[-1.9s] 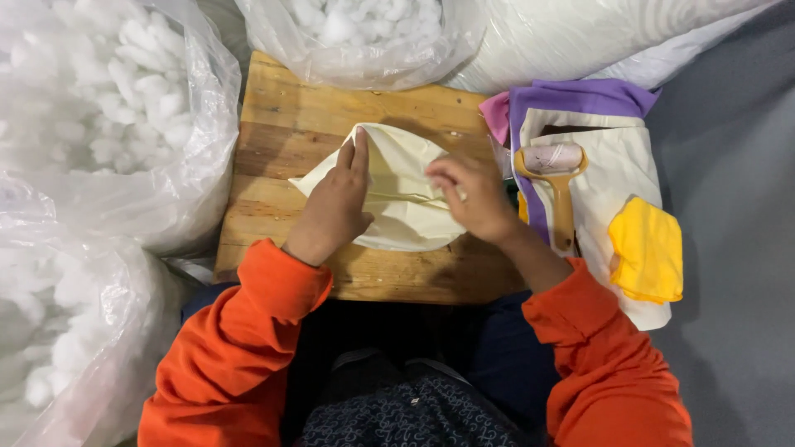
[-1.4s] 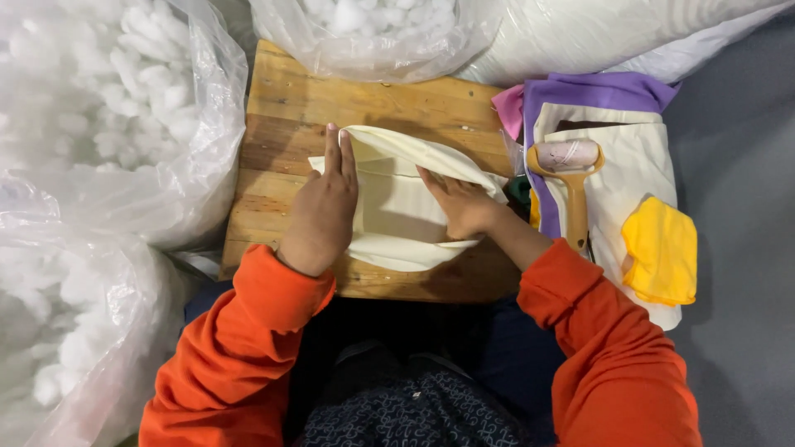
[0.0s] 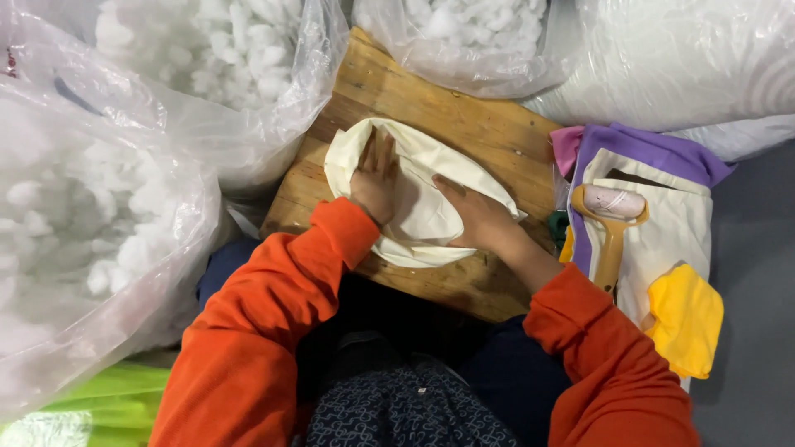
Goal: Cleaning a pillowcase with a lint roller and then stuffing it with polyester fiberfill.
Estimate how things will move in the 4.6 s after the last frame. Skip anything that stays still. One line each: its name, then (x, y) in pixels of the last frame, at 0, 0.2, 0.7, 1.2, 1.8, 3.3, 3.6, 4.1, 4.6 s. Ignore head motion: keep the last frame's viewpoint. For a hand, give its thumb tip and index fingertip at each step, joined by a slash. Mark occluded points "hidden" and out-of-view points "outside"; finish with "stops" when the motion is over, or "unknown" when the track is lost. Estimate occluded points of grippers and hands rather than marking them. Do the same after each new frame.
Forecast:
cream fabric pillowcase: (420, 196) (414, 197) (407, 209) (390, 213) (390, 213) (390, 213) (390, 213) (407, 210) (409, 207)
clump of white fiberfill: hidden hidden hidden hidden outside (429, 202) (381, 206) (398, 212) (431, 210)
left hand: (382, 192)/(396, 165) (368, 224)/(392, 160) (376, 208)/(365, 171) (162, 251)/(86, 205) (33, 302)/outside (404, 217)/(420, 177) (293, 229)/(279, 178) (367, 250)/(342, 212) (396, 218)/(423, 187)
right hand: (447, 250)/(435, 179) (444, 242)/(432, 182) (442, 256)/(411, 220) (191, 263)/(151, 210) outside (450, 212)/(452, 175) (442, 197)/(401, 175) (440, 219)/(403, 191) (441, 227)/(431, 221)

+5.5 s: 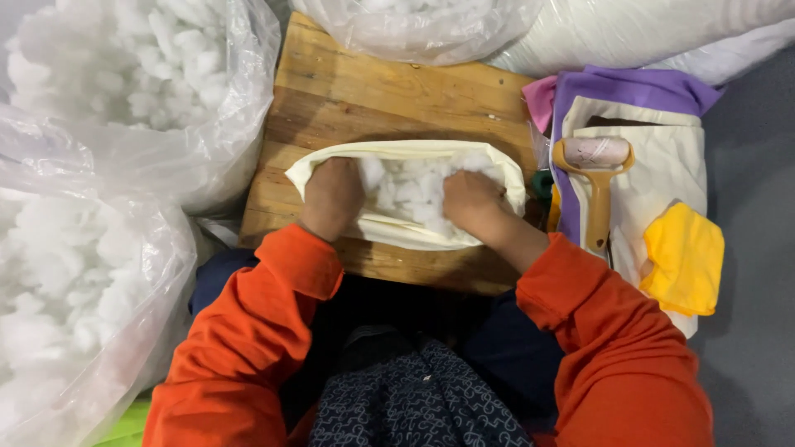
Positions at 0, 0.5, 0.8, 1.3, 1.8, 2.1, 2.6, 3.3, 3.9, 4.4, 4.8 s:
cream fabric pillowcase: (407, 194) (398, 187) (403, 188) (411, 186) (401, 188) (409, 188) (410, 182) (432, 170) (437, 192) (439, 199) (447, 214)
clump of white fiberfill: (412, 189) (435, 192) (410, 184) (426, 186) (405, 194) (421, 199) (422, 187) (413, 165) (427, 187) (457, 191) (461, 217)
left hand: (349, 180)/(347, 184) (422, 230)/(437, 158) (400, 216)/(405, 170) (395, 207)/(399, 171) (368, 177)/(363, 187) (382, 168)/(365, 181) (391, 203)/(399, 174) (356, 142)/(351, 106) (344, 159)/(342, 135) (350, 170)/(357, 162) (373, 190)/(365, 179)
right hand: (451, 200)/(456, 200) (485, 213)/(476, 201) (422, 217)/(416, 206) (454, 205)/(446, 199) (452, 188)/(449, 186) (447, 189)/(433, 181) (451, 180)/(437, 161) (431, 184)/(422, 175) (470, 199)/(464, 176) (394, 214)/(373, 192) (401, 210)/(403, 199)

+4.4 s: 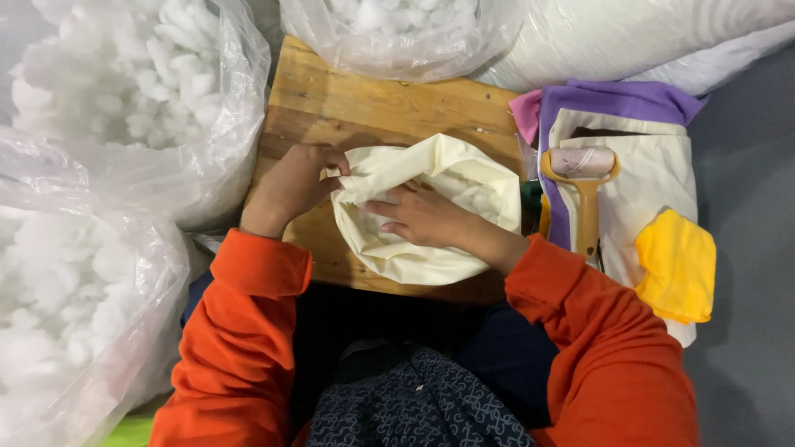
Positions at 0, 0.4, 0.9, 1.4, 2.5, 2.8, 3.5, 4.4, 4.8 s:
cream fabric pillowcase: (427, 210) (434, 224) (415, 207) (415, 201) (402, 202) stops
clump of white fiberfill: (445, 202) (452, 227) (425, 208) (424, 197) (418, 201) (410, 204) (397, 207) (415, 206) (409, 202)
left hand: (340, 183)/(346, 176) (357, 201)/(350, 191) (393, 200)/(395, 190) (366, 182)/(355, 178) (396, 198)/(398, 192) (389, 192)/(399, 189) (370, 190)/(374, 190) (386, 190)/(383, 189) (435, 228)/(424, 180)
right hand: (384, 226)/(364, 205) (392, 222)/(394, 211) (465, 218)/(456, 221) (472, 210)/(452, 195) (438, 203)/(445, 204) (430, 210)/(423, 210) (380, 214)/(396, 209) (436, 210)/(427, 190) (464, 206)/(456, 215)

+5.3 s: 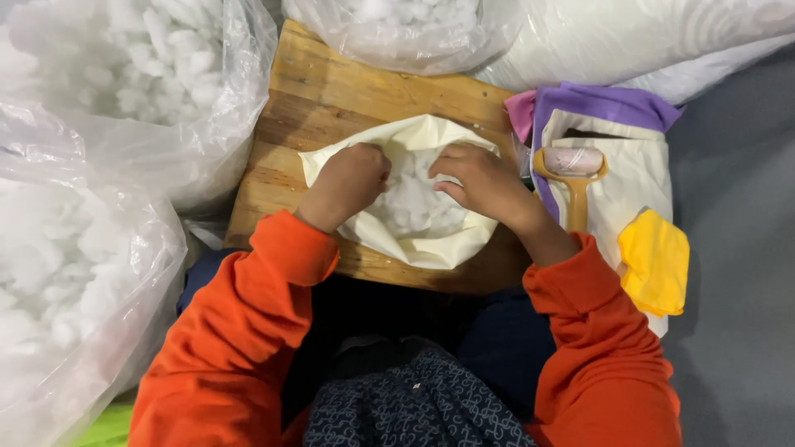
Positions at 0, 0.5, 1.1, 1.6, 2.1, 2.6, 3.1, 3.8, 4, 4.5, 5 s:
cream fabric pillowcase: (404, 191) (404, 191) (404, 191) (392, 183) (386, 185) (396, 179) stops
clump of white fiberfill: (415, 196) (417, 193) (405, 192) (396, 189) (396, 189) (396, 189) (396, 189) (396, 189) (396, 189) hidden hidden
clump of white fiberfill: hidden hidden hidden hidden hidden hidden (66, 293) outside (352, 151) (415, 172) (403, 185)
left hand: (380, 188)/(379, 181) (360, 161)/(363, 156) (378, 175)/(379, 175) (360, 169)/(366, 118) (332, 162)/(331, 136) (39, 327)/outside (108, 310)/outside (65, 275)/outside (326, 195)/(292, 72) (375, 183)/(385, 153) (378, 205)/(405, 134)
right hand: (435, 187)/(433, 178) (447, 176)/(440, 170) (414, 213)/(398, 192) (436, 170)/(422, 147) (373, 196)/(357, 169) (31, 320)/outside (143, 271)/(105, 275) (21, 291)/outside (360, 197)/(288, 130) (427, 188)/(419, 152) (413, 193)/(393, 148)

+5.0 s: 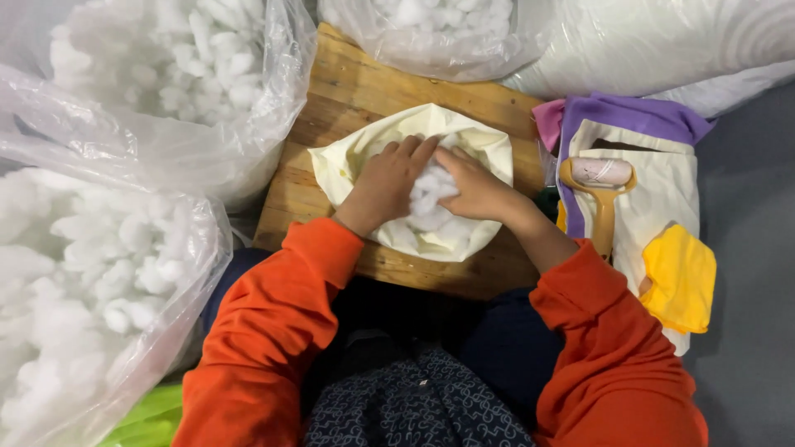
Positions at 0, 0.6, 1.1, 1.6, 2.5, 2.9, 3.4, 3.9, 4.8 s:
clump of white fiberfill: (431, 192) (431, 177) (437, 171) (414, 153) (426, 163) (446, 179) (456, 168) (444, 179) (443, 186)
left hand: (405, 211)/(436, 142) (408, 174)/(420, 139) (433, 170)/(434, 135) (407, 142)/(400, 113) (408, 148)/(406, 112) (440, 171)/(454, 134) (442, 216)/(440, 102) (374, 148)/(386, 135) (413, 164)/(410, 142)
right hand: (442, 200)/(424, 156) (461, 189)/(460, 180) (441, 199)/(443, 154) (463, 184)/(468, 164) (477, 171)/(471, 165) (445, 172)/(438, 154) (476, 160)/(487, 148) (502, 170)/(494, 158) (492, 209)/(478, 196)

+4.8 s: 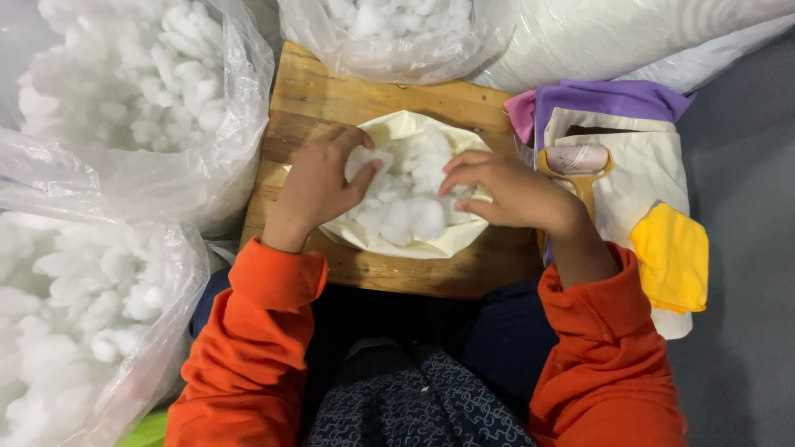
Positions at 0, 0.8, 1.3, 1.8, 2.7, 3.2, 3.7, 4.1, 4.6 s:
left hand: (375, 168)/(371, 147) (382, 201)/(388, 186) (374, 184)/(370, 176) (357, 184)/(356, 180) (402, 199)/(399, 174) (381, 210)/(394, 197) (378, 203)/(391, 188) (355, 199)/(356, 191) (323, 145)/(306, 126)
right hand: (457, 205)/(443, 193) (446, 171)/(440, 134) (434, 195)/(435, 196) (428, 204)/(419, 184) (439, 196)/(433, 186) (415, 211)/(405, 195) (437, 210)/(410, 180) (446, 192)/(440, 179) (497, 158)/(508, 173)

